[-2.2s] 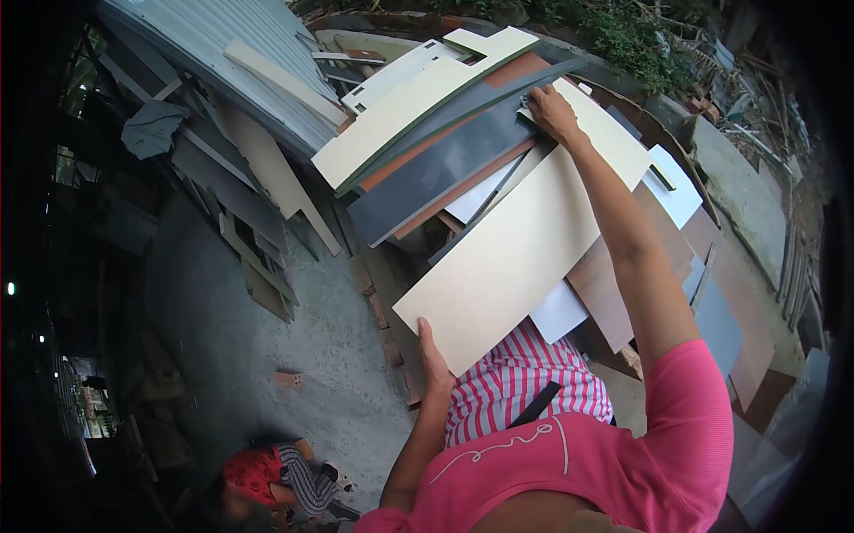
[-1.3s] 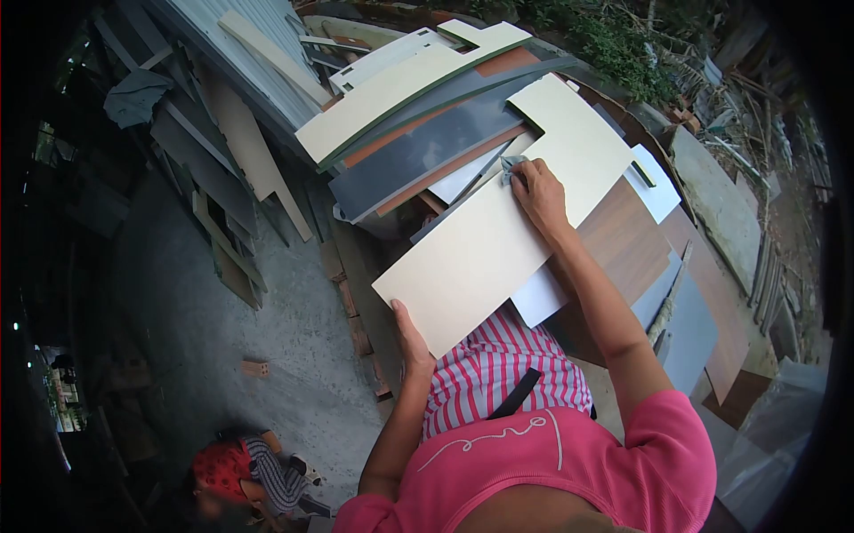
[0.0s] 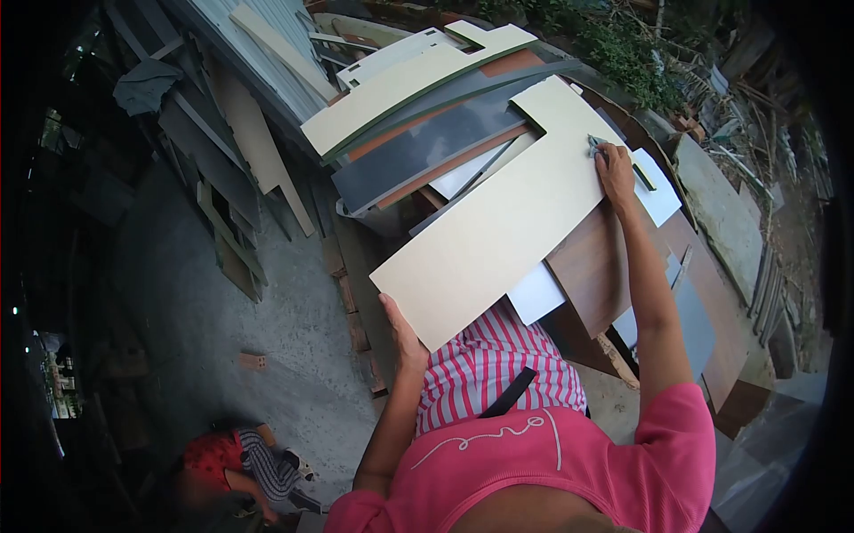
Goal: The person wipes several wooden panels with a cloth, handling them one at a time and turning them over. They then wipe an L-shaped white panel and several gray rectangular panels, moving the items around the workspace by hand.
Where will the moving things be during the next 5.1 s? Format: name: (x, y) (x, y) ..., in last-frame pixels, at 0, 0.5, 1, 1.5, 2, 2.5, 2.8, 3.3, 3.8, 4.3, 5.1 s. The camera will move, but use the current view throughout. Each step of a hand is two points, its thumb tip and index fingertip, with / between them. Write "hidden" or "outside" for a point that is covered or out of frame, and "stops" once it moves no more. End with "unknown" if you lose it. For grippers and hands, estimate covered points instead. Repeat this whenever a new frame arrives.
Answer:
L-shaped white panel: (501, 226) (498, 230) (548, 259) (556, 255) (578, 265) stops
glossy gray rectangular panel: (435, 141) (435, 141) (435, 141) (435, 141) (435, 141) (441, 139) (432, 137) (430, 184) (450, 224) (486, 261) (512, 243)
small gray-blue wiping cloth: (595, 145) (619, 130) (614, 149) (607, 173) (598, 202) (580, 212) (580, 212) (544, 209) (534, 238) (543, 297) (498, 216)
right hand: (597, 155)/(600, 145) (611, 128)/(620, 133) (670, 163)/(678, 171) (675, 187)/(682, 198) (602, 193)/(605, 196) (581, 218)/(588, 206) (581, 217)/(588, 207) (559, 183)/(533, 186) (552, 196)/(526, 213) (541, 271)/(538, 280) (502, 244)/(504, 220)

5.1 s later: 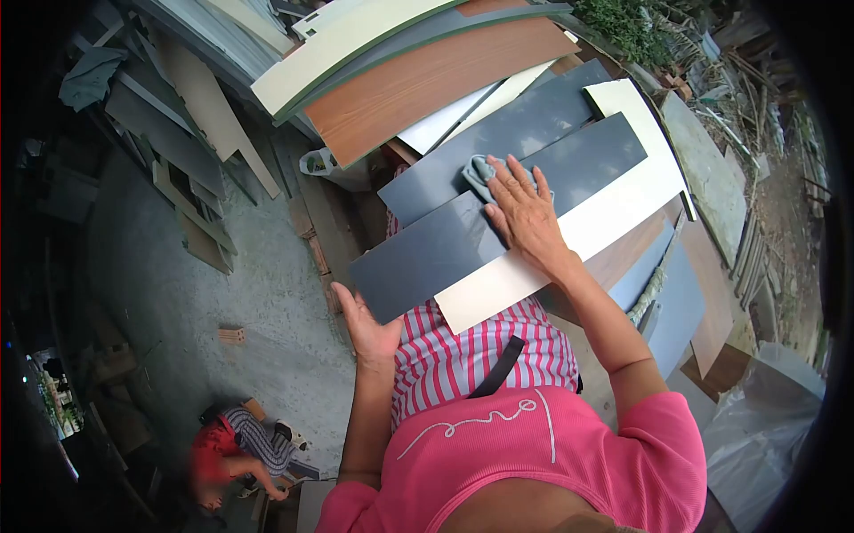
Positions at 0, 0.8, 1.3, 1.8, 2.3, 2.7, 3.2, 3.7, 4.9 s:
glossy gray rectangular panel: (504, 213) (509, 210) (510, 206) (528, 204) (558, 222) (563, 220) (539, 228) (528, 224) (536, 217)
small gray-blue wiping cloth: (483, 176) (638, 122) (640, 128) (669, 168) (389, 247) (413, 245) (613, 150) (681, 149) (652, 194)
left hand: (332, 284)/(369, 257) (341, 274)/(368, 255) (358, 266)/(373, 252) (354, 249)/(370, 239) (376, 304)/(365, 262) (377, 304)/(367, 266) (374, 300)/(366, 265) (391, 312)/(381, 279) (399, 310)/(430, 285)
right hand: (488, 208)/(490, 180) (634, 134)/(640, 123) (643, 137)/(645, 130) (685, 166)/(677, 155) (450, 278)/(415, 253) (461, 270)/(438, 251) (629, 177)/(625, 155) (683, 173)/(683, 158) (662, 165)/(651, 174)

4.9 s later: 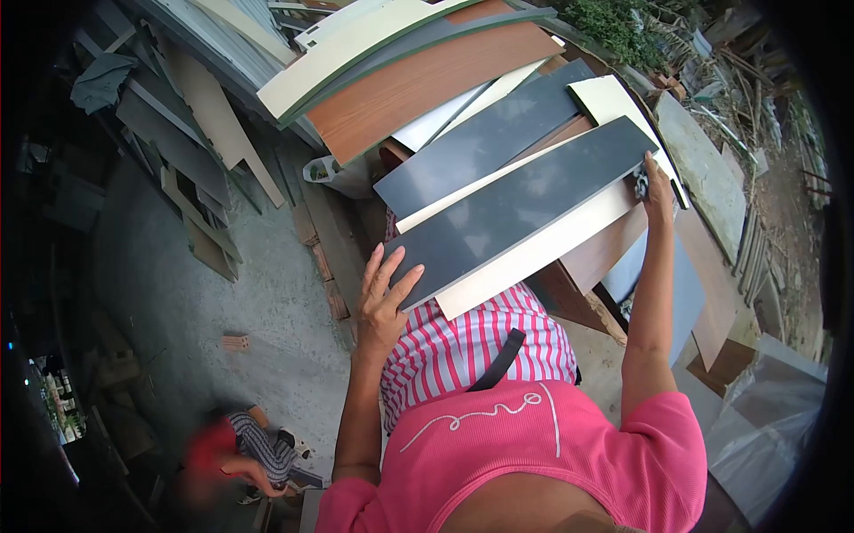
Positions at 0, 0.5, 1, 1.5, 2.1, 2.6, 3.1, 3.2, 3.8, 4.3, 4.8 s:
glossy gray rectangular panel: (527, 208) (519, 210) (522, 201) (531, 197) (525, 204) (508, 211) (499, 217) (498, 218) (486, 227) (475, 233) (539, 195)
small gray-blue wiping cloth: (640, 181) (633, 165) (448, 229) (389, 238) (634, 127) (623, 137) (519, 186) (524, 189) (516, 195) (481, 210) (463, 195)
left hand: (394, 295)/(422, 266) (405, 289)/(417, 259) (371, 270)/(386, 255) (360, 274)/(393, 261) (391, 270)/(400, 261) (390, 263)/(397, 251) (397, 260)/(399, 243) (397, 260)/(399, 244) unknown
right hand: (648, 152)/(639, 162) (635, 158)/(637, 167) (455, 232)/(452, 210) (396, 280)/(385, 242) (630, 134)/(637, 123) (635, 127)/(627, 129) (539, 216)/(537, 171) (554, 215)/(550, 168) (536, 212)/(523, 189) (489, 213)/(485, 194) (475, 206)/(468, 189)

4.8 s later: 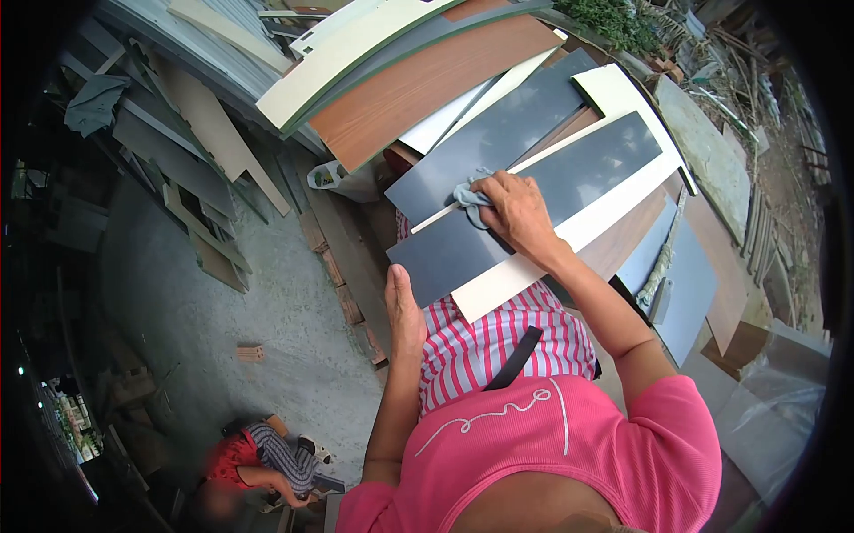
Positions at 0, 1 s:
glossy gray rectangular panel: (550, 192) (536, 212)
small gray-blue wiping cloth: (474, 196) (666, 138)
right hand: (487, 206)/(479, 189) (668, 143)/(673, 137)

